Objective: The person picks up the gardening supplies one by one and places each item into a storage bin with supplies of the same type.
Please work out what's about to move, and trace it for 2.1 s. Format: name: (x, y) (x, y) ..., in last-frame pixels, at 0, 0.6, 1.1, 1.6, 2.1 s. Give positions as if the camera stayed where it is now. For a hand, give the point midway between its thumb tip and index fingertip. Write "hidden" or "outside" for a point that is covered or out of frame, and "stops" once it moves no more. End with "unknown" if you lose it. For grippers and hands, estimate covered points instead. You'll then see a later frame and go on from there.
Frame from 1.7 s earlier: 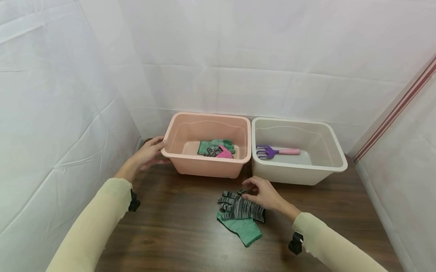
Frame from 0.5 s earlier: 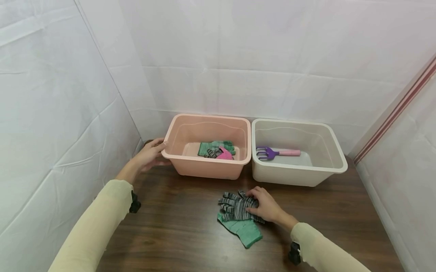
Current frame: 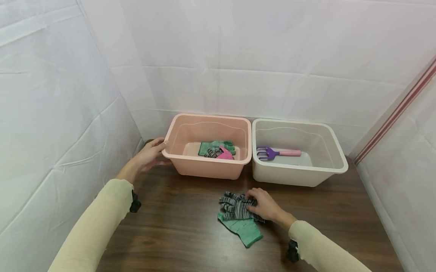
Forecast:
black and gray striped glove: (242, 208) (242, 204) (242, 199) (242, 193) (243, 190)
right hand: (241, 200) (242, 195) (242, 189) (244, 184) (244, 183)

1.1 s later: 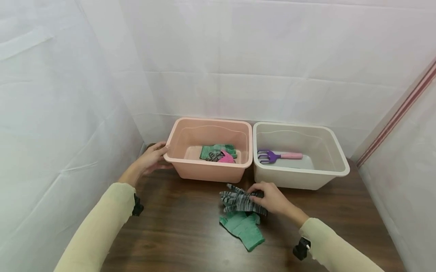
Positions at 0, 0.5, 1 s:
black and gray striped glove: (243, 202) (243, 196) (244, 193)

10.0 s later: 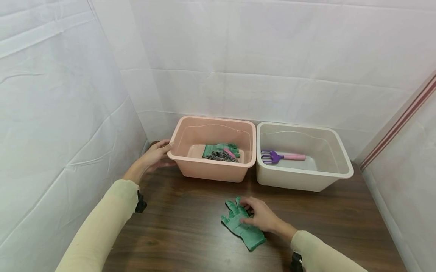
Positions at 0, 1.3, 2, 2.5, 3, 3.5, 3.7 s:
green gardening glove: (245, 226) (244, 226) (242, 219) (241, 208) (240, 199) (236, 192) (235, 189)
right hand: (234, 208) (234, 213) (236, 207) (237, 198) (237, 190) (234, 184) (233, 180)

